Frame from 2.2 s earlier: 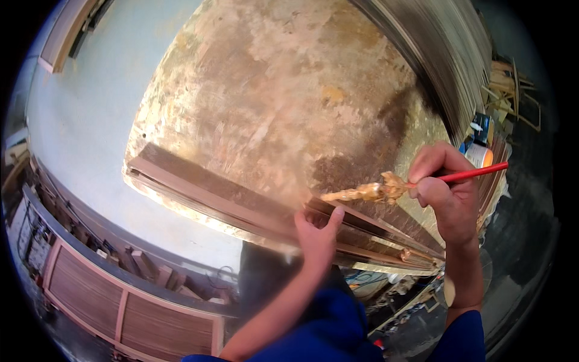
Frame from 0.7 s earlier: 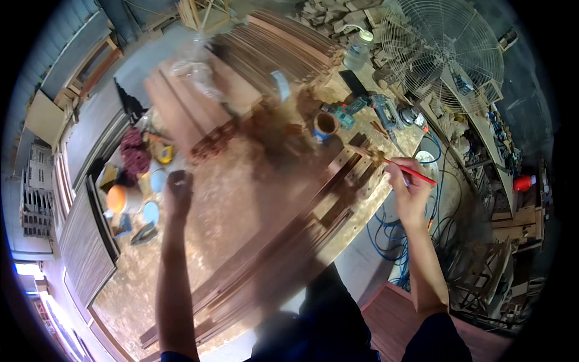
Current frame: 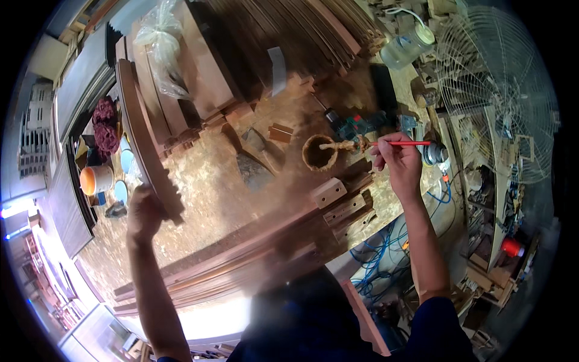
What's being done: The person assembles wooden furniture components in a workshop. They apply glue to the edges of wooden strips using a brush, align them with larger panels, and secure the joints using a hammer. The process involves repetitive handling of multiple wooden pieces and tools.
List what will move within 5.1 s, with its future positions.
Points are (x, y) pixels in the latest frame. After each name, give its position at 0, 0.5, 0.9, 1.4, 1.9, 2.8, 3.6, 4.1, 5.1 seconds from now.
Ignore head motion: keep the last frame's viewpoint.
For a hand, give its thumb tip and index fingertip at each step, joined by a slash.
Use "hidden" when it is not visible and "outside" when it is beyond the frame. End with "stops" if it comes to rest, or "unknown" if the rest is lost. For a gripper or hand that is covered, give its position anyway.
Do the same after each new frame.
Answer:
red-handled glue brush: (373, 144) (369, 147) (390, 157) (273, 270) (257, 288) (228, 327) (227, 324) (230, 324) (251, 329)
flat wooden rail with tenons: (145, 145) (157, 241) (166, 266) (159, 277) (155, 280) (129, 307) (129, 301) (129, 296) (151, 292)
left hand: (152, 173)/(166, 165) (181, 249)/(185, 237) (182, 254)/(188, 246) (186, 245)/(191, 242) (180, 249)/(189, 243) (135, 287)/(144, 289) (134, 279)/(146, 277) (126, 273)/(136, 271) (191, 246)/(195, 239)
right hand: (381, 141)/(379, 142) (381, 141)/(379, 144) (401, 152)/(398, 153) (288, 261)/(294, 262) (267, 285)/(275, 283) (243, 335)/(240, 331) (238, 331)/(234, 331) (240, 333)/(237, 337) (261, 336)/(268, 332)

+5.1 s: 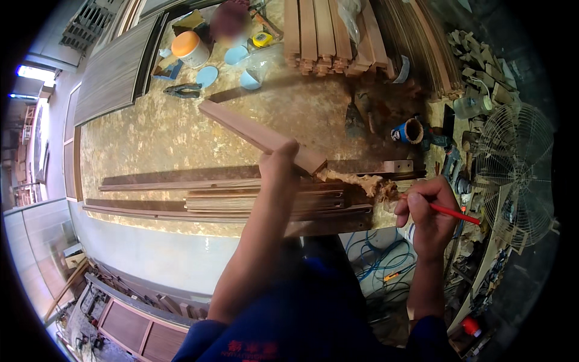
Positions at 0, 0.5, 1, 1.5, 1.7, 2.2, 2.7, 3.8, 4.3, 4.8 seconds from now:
red-handled glue brush: (398, 195) (463, 173) (417, 139) (417, 139) (417, 139) (417, 139) (417, 139) (290, 176) (191, 232) (183, 238)
blue glue cup: (408, 132) (408, 132) (408, 132) (408, 132) (408, 132) (408, 132) (408, 132) (295, 192) (254, 216) (247, 212)
flat wooden rail with tenons: (262, 138) (247, 158) (190, 239) (114, 288) (103, 267) (134, 225) (162, 180) (174, 187) stops
wooden-handled mallet: hidden hidden hidden hidden hidden (334, 217) (311, 133) (314, 126) stops
left hand: (289, 140)/(290, 139) (267, 169)/(270, 164) (166, 232)/(151, 208) (136, 258)/(126, 257) (128, 242)/(119, 241) (157, 238)/(148, 230) (168, 184)/(159, 183) (301, 194)/(278, 170) (231, 236)/(214, 217) (216, 242)/(202, 221)
right hand: (413, 196)/(413, 198) (460, 170)/(460, 174) (451, 168)/(452, 164) (478, 166)/(481, 165) (480, 198)/(480, 202) (337, 229)/(346, 216) (322, 148)/(323, 134) (313, 203)/(318, 166) (225, 218)/(220, 216) (208, 230)/(200, 228)

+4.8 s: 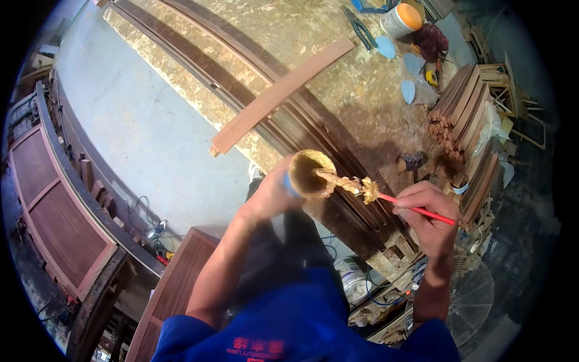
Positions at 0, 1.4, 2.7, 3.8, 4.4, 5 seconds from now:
red-handled glue brush: (383, 196) (355, 135) (351, 171) (375, 126) (433, 188) (465, 219)
blue glue cup: (308, 175) (278, 201) (309, 179) (286, 185) (330, 180) (444, 217)
left hand: (311, 195)/(308, 160) (283, 207)/(275, 179) (310, 191)/(300, 161) (295, 196)/(279, 172) (331, 195)/(321, 163) (368, 173)/(390, 158)
right hand: (406, 210)/(407, 203) (361, 143)/(361, 143) (355, 184)/(357, 183) (385, 126)/(385, 136) (388, 201)/(398, 189) (436, 213)/(441, 217)

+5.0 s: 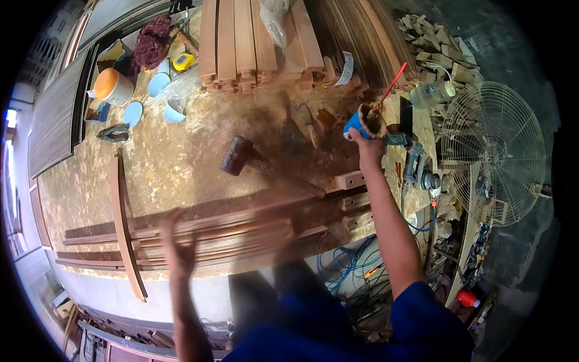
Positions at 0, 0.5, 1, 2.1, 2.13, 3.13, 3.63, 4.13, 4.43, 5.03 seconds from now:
flat wooden rail with tenons: (123, 226) (124, 213) (64, 282) (76, 273) (75, 273) (78, 301) (84, 304) (99, 286) stops
wooden-handled mallet: (260, 167) (260, 167) (263, 164) (287, 258) (286, 258) hidden hidden (314, 284) (389, 222) (395, 193)
left hand: (196, 233)/(184, 211) (135, 221)/(122, 223) (80, 270)/(71, 265) (99, 250)/(91, 248) (99, 250)/(92, 248) (84, 277)/(73, 267) (87, 277)/(75, 267) (92, 276)/(79, 261) (172, 292)/(160, 285) (210, 330)/(194, 321)
right hand: (351, 131)/(368, 120) (369, 160)/(373, 150) (283, 178)/(288, 162) (295, 269)/(302, 267) (294, 269)/(302, 268) unknown

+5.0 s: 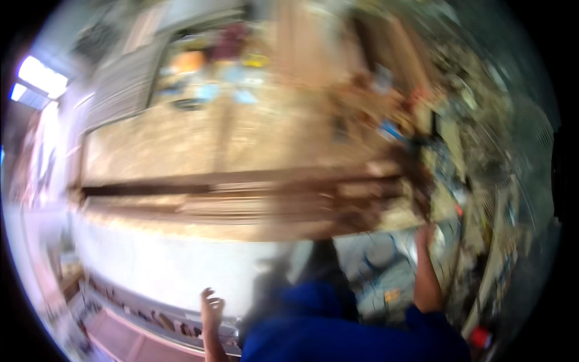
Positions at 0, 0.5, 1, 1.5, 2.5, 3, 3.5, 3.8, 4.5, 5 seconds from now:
large wood-grain panel: (122, 86) (122, 86) (119, 90) (116, 95) (101, 186) (89, 159) (72, 140) (79, 130) (97, 159) (98, 166)
left hand: (222, 301)/(209, 289) (144, 277)/(141, 272) (107, 255)/(107, 251) (89, 128)/(85, 126) (78, 205)/(81, 212) (41, 177)/(51, 178) (61, 153)/(63, 151) (33, 174)/(38, 165) (42, 188)/(47, 175) (48, 189)/(53, 175)
right hand: (422, 222)/(425, 218) (165, 224)/(168, 220) (153, 104)/(163, 96) (162, 98)/(176, 92) (187, 202)/(202, 195) unknown

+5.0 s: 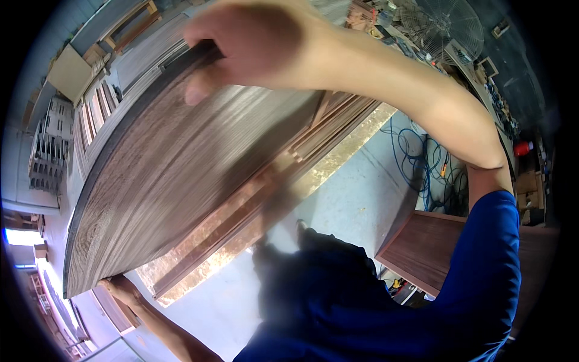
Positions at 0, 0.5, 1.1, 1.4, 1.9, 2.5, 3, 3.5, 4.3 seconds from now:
large wood-grain panel: (185, 167) (198, 160) (178, 179) (172, 194) (159, 204) (171, 225) stops
large wood-grain panel: (140, 59) (140, 59) (140, 59) (140, 59) (140, 59) (140, 59) (124, 154) (107, 207) (126, 317)
left hand: (98, 282)/(95, 264) (102, 267)/(99, 250) (119, 262)/(125, 261) (119, 262)/(124, 254) (129, 249)/(127, 245) (109, 230)/(117, 227) (115, 199)/(124, 197) (109, 237)/(115, 231) (162, 352)/(164, 337)
right hand: (187, 94)/(230, 52) (239, 90)/(240, 51) (278, 65)/(272, 32) (249, 59)/(250, 43) (226, 54)/(222, 40) (169, 306)/(174, 308) (148, 281)/(151, 280) (134, 225)/(132, 216) (175, 310)/(178, 309)

